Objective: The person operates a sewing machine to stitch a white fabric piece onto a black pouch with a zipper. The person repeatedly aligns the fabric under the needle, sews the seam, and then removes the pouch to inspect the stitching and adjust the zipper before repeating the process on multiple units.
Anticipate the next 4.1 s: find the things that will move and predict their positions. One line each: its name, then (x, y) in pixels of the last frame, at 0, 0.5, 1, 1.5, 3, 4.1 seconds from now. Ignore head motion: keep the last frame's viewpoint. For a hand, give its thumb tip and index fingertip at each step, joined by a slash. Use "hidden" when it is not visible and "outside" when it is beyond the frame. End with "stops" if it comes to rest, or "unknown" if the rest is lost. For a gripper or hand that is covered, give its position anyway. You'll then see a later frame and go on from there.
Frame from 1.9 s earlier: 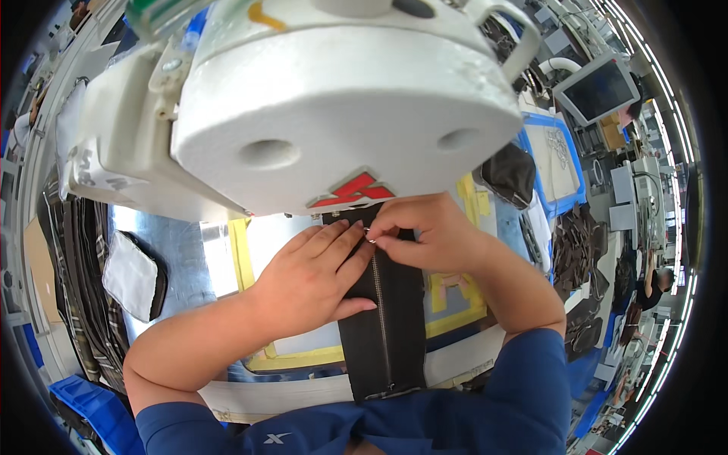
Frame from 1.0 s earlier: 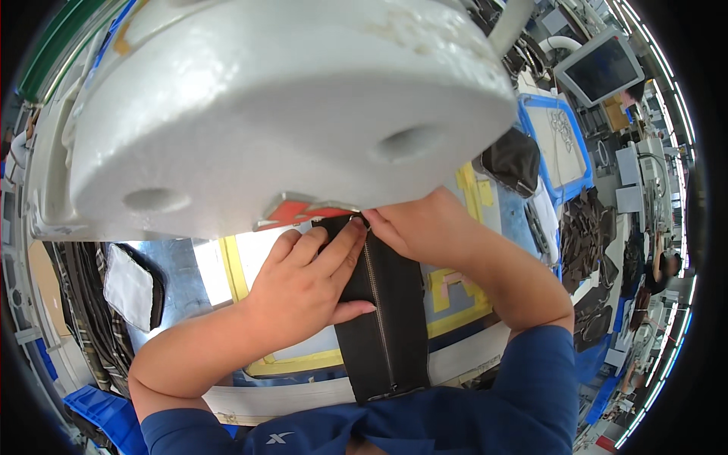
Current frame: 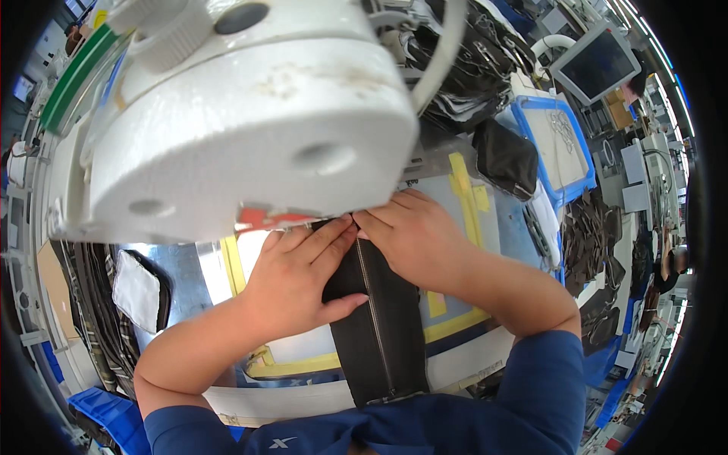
long black zipper panel with plaid lining: (375, 313) (376, 314) (346, 310) (340, 311) (349, 328) (338, 310)
left hand: (352, 298)/(350, 231) (359, 294)/(351, 229) (340, 280)/(320, 226) (336, 277)/(315, 230) (351, 306)/(316, 224) (298, 293)/(268, 236)
right hand: (377, 238)/(366, 221) (376, 228)/(364, 213) (355, 234)/(352, 228) (347, 236)/(347, 228) (330, 295)/(339, 217) (337, 285)/(338, 207)

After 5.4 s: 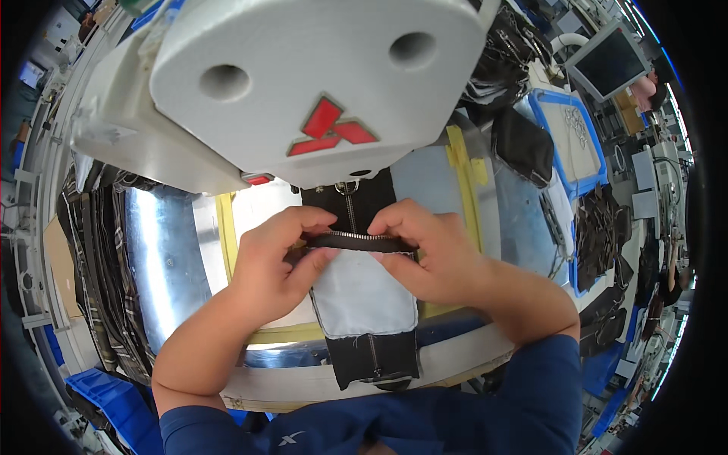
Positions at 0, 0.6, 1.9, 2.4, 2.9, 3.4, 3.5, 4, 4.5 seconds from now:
small zip pocket piece with white backing: (362, 284) (358, 299) (358, 305) (348, 242) (344, 249) (336, 236) (338, 239) (358, 235) (365, 235)
left hand: (328, 256)/(330, 222) (333, 261)/(340, 244) (341, 263)/(342, 255) (307, 190)/(306, 171) (298, 193)/(306, 174) (305, 183)/(304, 166) (306, 183)/(306, 166) (312, 187)/(307, 171) (317, 192)/(314, 176)
right hand: (378, 258)/(373, 229) (374, 261)/(371, 249) (370, 255)/(372, 253) (360, 176)/(368, 175) (355, 173)/(369, 172) (357, 167)/(365, 167) (356, 166)/(365, 165) (364, 160)/(372, 159) (377, 159)/(386, 160)

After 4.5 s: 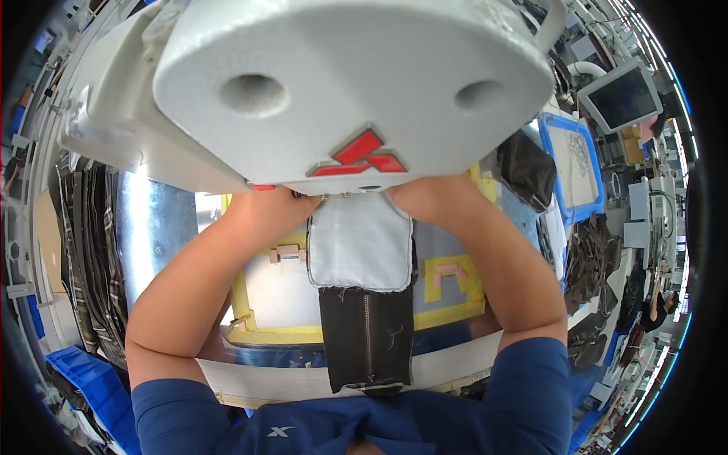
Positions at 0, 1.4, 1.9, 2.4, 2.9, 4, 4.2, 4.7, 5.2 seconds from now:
long black zipper panel with plaid lining: (365, 313) (365, 313) (370, 315) (363, 324) (355, 324) (354, 327) (353, 326) (353, 326) (367, 319)
small zip pocket piece with white backing: (359, 241) (359, 242) (376, 241) (370, 239) (355, 238) (354, 241) (356, 242) (351, 241) (375, 238)
left hand: (315, 193)/(313, 176) (316, 186)/(308, 179) (368, 291)/(373, 225) (358, 295)/(372, 220) (351, 297)/(358, 222) (350, 296)/(357, 227) (352, 296)/(357, 229) (346, 304)/(355, 231) (353, 297)/(362, 242)
right hand: (380, 167)/(388, 168) (379, 167)/(386, 171) (378, 171)/(387, 170) (373, 169)/(384, 168) (380, 186)/(375, 178) (373, 175)/(359, 155) (373, 174)/(360, 156) (377, 179)/(366, 166) (389, 168)/(390, 169)

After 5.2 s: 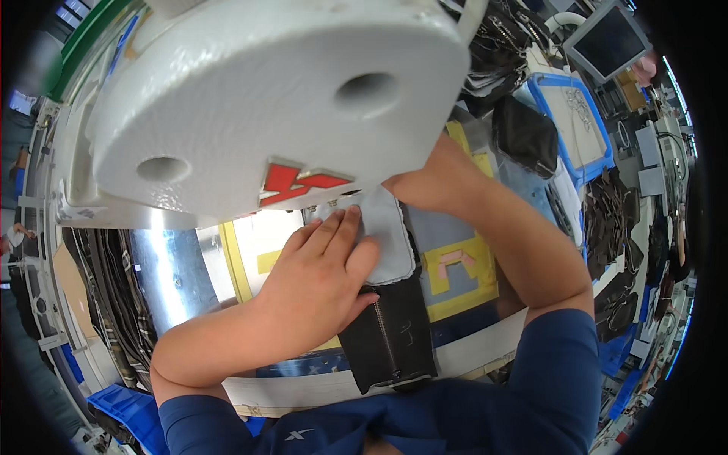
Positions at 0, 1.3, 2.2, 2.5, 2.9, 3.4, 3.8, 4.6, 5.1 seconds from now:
long black zipper panel with plaid lining: (382, 318) (279, 349) (259, 398) (297, 314) (361, 344) (381, 349) (392, 340) (393, 325) (391, 321)
small zip pocket piece with white backing: (379, 237) (164, 334) outside outside (375, 435) (384, 436) (388, 453) (400, 443) (397, 448)
metal D-ring with tab: hidden (207, 347) outside (373, 443) (370, 411) (385, 414) (387, 431) hidden hidden
left hand: (366, 299)/(365, 243) (75, 296)/(71, 296) unknown
right hand: (382, 163)/(384, 164) (395, 380)/(409, 361) (386, 414)/(360, 383) (373, 417)/(345, 376) (389, 307)/(369, 269) (406, 280)/(387, 254) (445, 423)/(420, 374) (401, 378)/(365, 346) (400, 389)/(365, 355)

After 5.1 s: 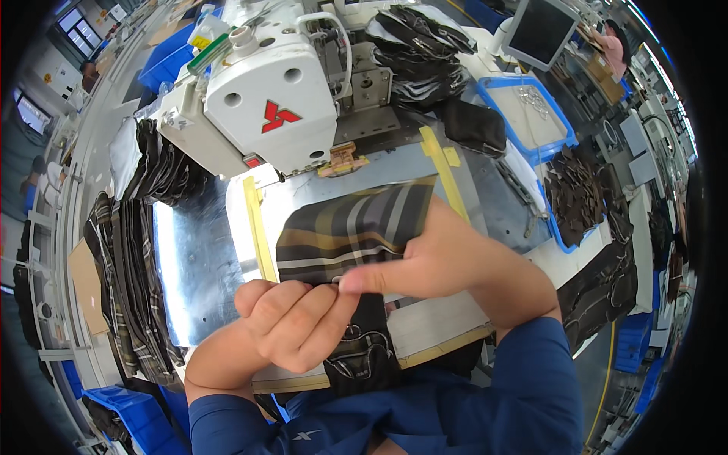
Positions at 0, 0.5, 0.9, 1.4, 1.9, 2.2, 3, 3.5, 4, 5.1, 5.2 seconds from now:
long black zipper panel with plaid lining: (350, 245) (353, 259) (348, 252) (329, 273) (319, 293) (310, 285) (328, 291) (322, 274) (324, 267) (338, 310) (343, 312)
small zip pocket piece with white backing: (362, 364) (376, 359) (371, 360) (358, 363) (368, 372) (351, 365) (345, 371) (343, 371) (347, 373) (343, 365) (344, 365)
left hand: (328, 304)/(347, 286) (334, 325)/(354, 330) (340, 317)/(343, 327) (325, 325)/(331, 336) (330, 340)/(345, 359) (316, 339)/(320, 331) (318, 360)/(296, 324) (313, 327)/(319, 324) (318, 320)/(320, 320) (335, 299)/(339, 279) (341, 301)/(345, 281)
right hand: (350, 278)/(320, 239) (344, 299)/(320, 267) (346, 286)/(319, 238) (369, 275)/(355, 264) (364, 316)/(359, 309) (366, 317)/(355, 301) (369, 325)/(362, 312) (368, 328)/(361, 316) (372, 328)/(361, 319) (359, 302)/(351, 287) (362, 308)/(352, 293)

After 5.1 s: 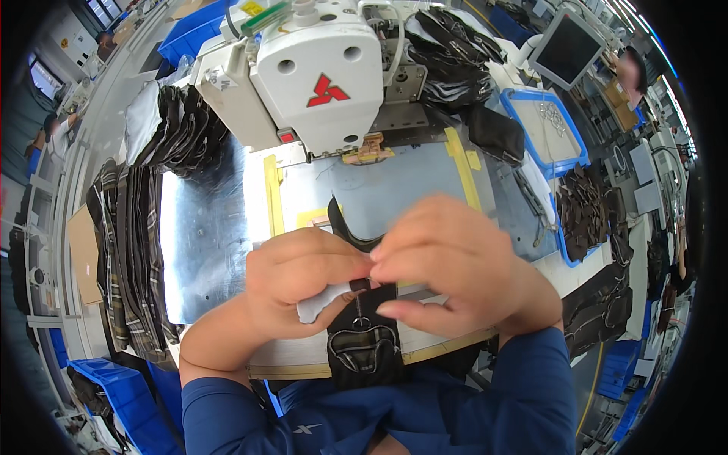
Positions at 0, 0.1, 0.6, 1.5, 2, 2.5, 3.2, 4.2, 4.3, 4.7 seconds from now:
long black zipper panel with plaid lining: (364, 296) (368, 298) (367, 297) (383, 272) (387, 255) (387, 251) (390, 257) (377, 246) (378, 247) (386, 249)
small zip pocket piece with white backing: (364, 353) (365, 353) (361, 357) (389, 360) (394, 346) (388, 323) (390, 321) (385, 349) (385, 348) (391, 341)
metal D-ring with tab: (362, 324) (360, 324) (357, 327) (389, 329) (397, 325) (395, 310) (397, 309) (390, 331) (390, 329) (397, 322)
left hand: (357, 285)/(369, 264) (363, 288)/(374, 266) (374, 270)/(381, 249) (379, 250)/(366, 186) (385, 252)/(369, 178) (384, 261)/(370, 186) (384, 265)/(371, 191) (363, 260)/(357, 185) (363, 259)/(358, 184) (381, 256)/(370, 187)
right hand: (387, 288)/(384, 272) (389, 295)/(383, 278) (392, 271)/(390, 259) (386, 178)/(398, 177) (386, 194)/(394, 175) (383, 227)/(382, 191) (386, 238)/(384, 197) (568, 201)/(573, 200) (573, 215)/(580, 214) (559, 181)/(561, 175)

